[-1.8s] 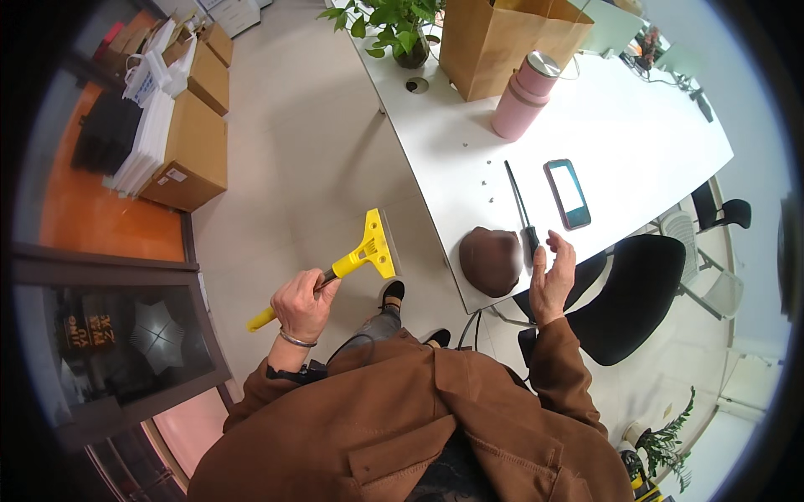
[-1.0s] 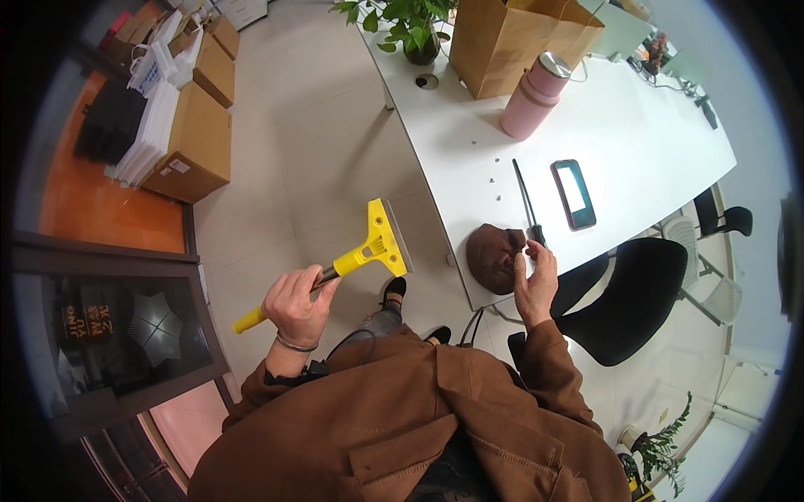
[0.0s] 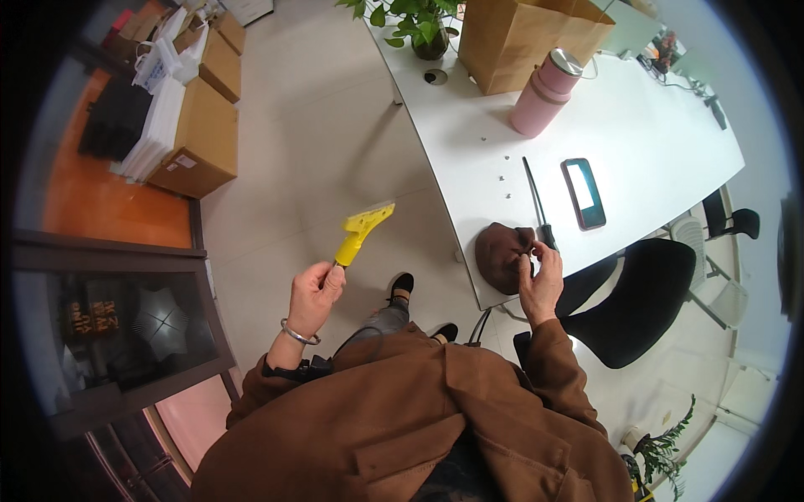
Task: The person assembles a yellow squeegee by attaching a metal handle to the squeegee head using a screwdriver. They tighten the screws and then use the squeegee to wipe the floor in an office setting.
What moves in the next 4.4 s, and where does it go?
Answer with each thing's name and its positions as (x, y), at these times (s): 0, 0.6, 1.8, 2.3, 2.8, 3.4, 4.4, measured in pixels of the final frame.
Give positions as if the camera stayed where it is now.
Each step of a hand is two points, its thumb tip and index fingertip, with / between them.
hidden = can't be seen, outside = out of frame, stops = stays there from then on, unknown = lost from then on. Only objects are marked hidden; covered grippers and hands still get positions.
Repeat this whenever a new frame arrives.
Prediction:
yellow squeegee with metal handle: (345, 255) (342, 256) (342, 261) (351, 258) (298, 248) (383, 318) (392, 325)
left hand: (343, 269)/(340, 283) (329, 260)/(342, 294) (326, 262)/(336, 300) (341, 263)/(344, 293) (297, 258)/(319, 279) (403, 329)/(410, 334) (400, 337)/(408, 345)
right hand: (527, 257)/(536, 243) (522, 258)/(532, 245) (520, 259)/(531, 247) (532, 259)/(541, 246) (417, 325)/(417, 311) (396, 336)/(396, 335) (393, 345)/(397, 339)

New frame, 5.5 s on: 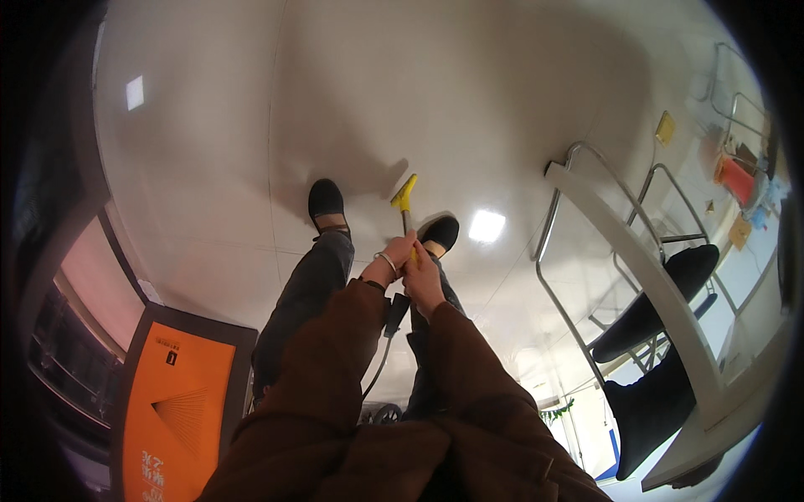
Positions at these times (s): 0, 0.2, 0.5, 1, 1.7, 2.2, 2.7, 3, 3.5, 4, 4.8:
yellow squeegee with metal handle: (404, 207) (418, 202) (437, 250) (442, 326) (415, 213) (411, 209) (411, 207) (411, 208) (408, 207) (414, 198) (511, 335)
left hand: (413, 226)/(419, 243) (445, 242)/(446, 259) (482, 319)/(453, 308) (499, 405)/(465, 392) (427, 249)/(425, 261) (418, 240)/(414, 251) (419, 243)/(416, 253) (422, 245)/(415, 247) (415, 240)/(410, 249) (425, 234)/(420, 233) (561, 410)/(551, 387)
right hand: (406, 255)/(413, 234) (444, 286)/(443, 261) (486, 364)/(454, 329) (492, 422)/(453, 424) (414, 280)/(410, 294) (407, 260)/(403, 260) (407, 259)/(405, 260) (409, 255)/(403, 258) (397, 252)/(393, 259) (411, 245)/(408, 255) (503, 411)/(488, 423)

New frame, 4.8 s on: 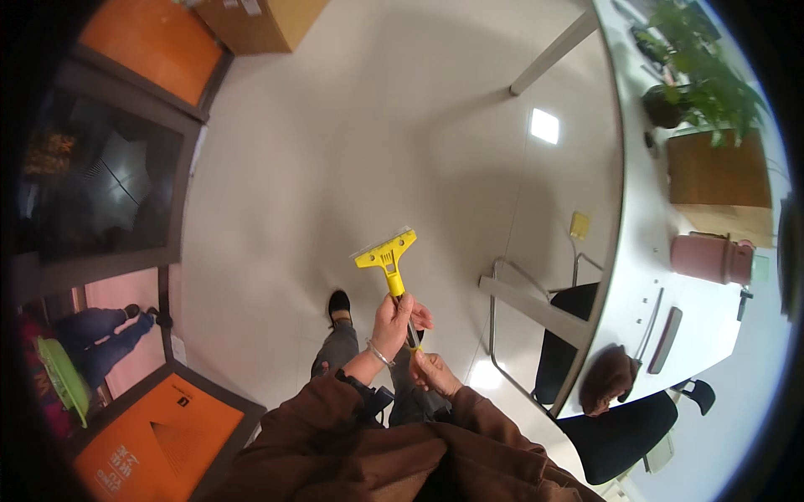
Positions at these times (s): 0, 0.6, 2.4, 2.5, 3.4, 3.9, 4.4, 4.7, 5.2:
yellow squeegee with metal handle: (397, 286) (391, 142) (427, 9) (424, 8) (427, 4) outside outside outside (421, 17)
left hand: (407, 293)/(415, 304) (408, 121)/(411, 146) outside outside outside outside outside outside outside
right hand: (417, 352)/(416, 375) (435, 240)/(436, 281) (471, 128)/(469, 174) (472, 125)/(470, 172) (497, 134)/(492, 177) (543, 114)/(517, 173) (537, 114)/(510, 182) (534, 112)/(508, 183) (498, 149)/(508, 180)

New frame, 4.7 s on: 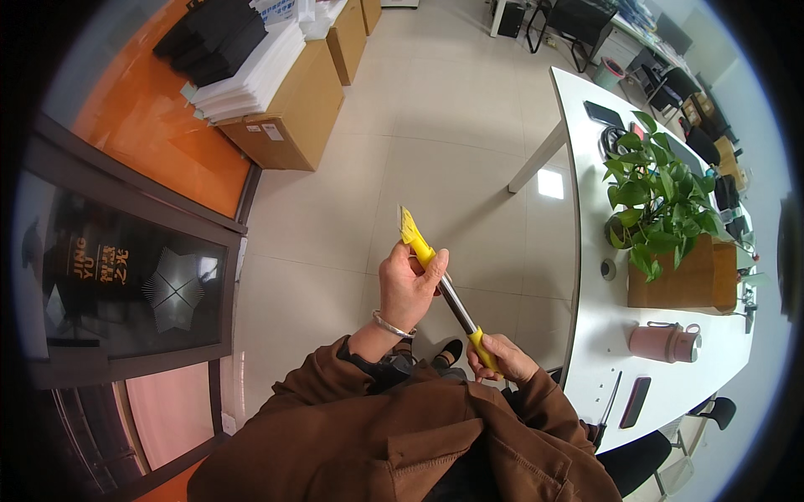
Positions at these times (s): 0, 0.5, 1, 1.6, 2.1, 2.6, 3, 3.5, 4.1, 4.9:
yellow squeegee with metal handle: (426, 256) (424, 260) (418, 268) (441, 291) (424, 331) (421, 336) (420, 338) (420, 340) (418, 340) (411, 297)
left hand: (444, 251)/(431, 259) (438, 259)/(437, 261) (433, 272)/(434, 272) (429, 310)/(429, 319) (432, 363)/(431, 370) (417, 358)/(416, 362) (408, 359)/(408, 361) (417, 353)/(418, 351) (416, 348)/(417, 347) (405, 335)/(406, 335)
right hand: (486, 332)/(475, 363) (472, 341)/(482, 347) (468, 351)/(477, 347) (464, 336)/(466, 326) (431, 346)/(432, 343) (426, 354)/(427, 348) (422, 359)/(425, 351) (422, 363)/(425, 353) (417, 362)/(423, 354) (426, 326)/(425, 329)

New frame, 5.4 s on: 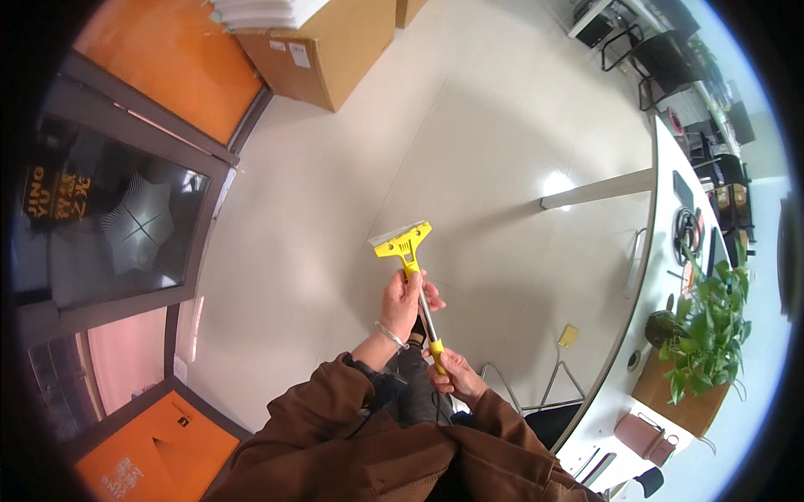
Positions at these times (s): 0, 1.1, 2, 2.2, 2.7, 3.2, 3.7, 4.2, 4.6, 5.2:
yellow squeegee with metal handle: (412, 270) (582, 462) (570, 487) (571, 478) (599, 461) (567, 477) (560, 480) (556, 471) (550, 474) (545, 468)
left hand: (416, 271)/(424, 275) (586, 468)/(574, 473) (602, 499)/outside (602, 492)/(586, 496) (623, 449)/(604, 457) (581, 477)/(560, 478) (577, 479)/(555, 481) (572, 471)/(548, 472) (561, 478)/(537, 476) (556, 474)/(532, 471)
right hand: (443, 353)/(424, 356) outside outside/(492, 499) outside/(501, 490) outside (554, 497)/(551, 494) (556, 491)/(552, 487) (555, 496)/(549, 496) (570, 490)/(566, 488) (562, 480)/(567, 480)

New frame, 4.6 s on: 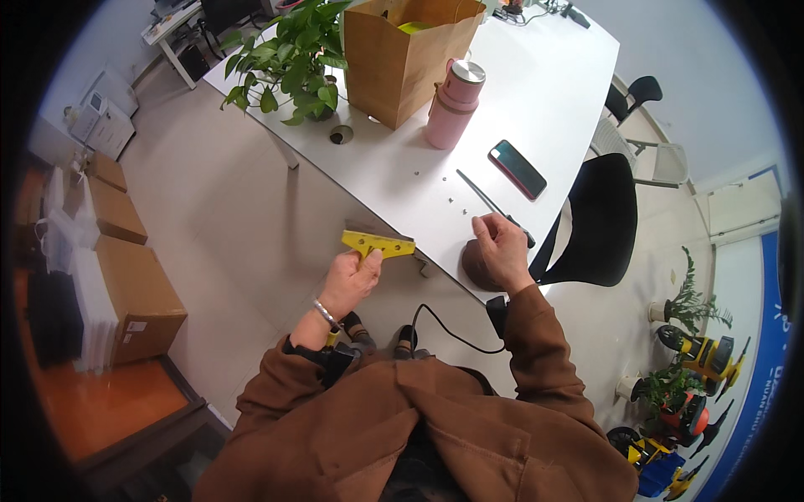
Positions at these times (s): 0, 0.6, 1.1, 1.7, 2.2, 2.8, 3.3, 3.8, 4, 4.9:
yellow squeegee with metal handle: (364, 266) (356, 270) (360, 265) (367, 316) (377, 330) (362, 315) (364, 323) (363, 317) stops
long black-handled screwdriver: (494, 207) (494, 203) (395, 233) (392, 292) (400, 311) (403, 300) (403, 310) (403, 302) (408, 292) (402, 303)
left hand: (378, 253)/(371, 279) (372, 257)/(366, 283) (379, 256)/(366, 271) (384, 314)/(367, 321) (392, 334)/(375, 338) (383, 309)/(370, 319) (384, 318)/(361, 333) (381, 313)/(359, 328) (379, 308)/(357, 324) (380, 310)/(352, 327)
right hand: (480, 222)/(483, 226) (505, 221)/(512, 213) (422, 271)/(430, 270) (421, 335)/(439, 329) (424, 358)/(442, 353) (424, 343)/(441, 341) (420, 357)/(438, 351) (422, 346)/(437, 344) (427, 337)/(439, 336) (420, 349)/(437, 348)

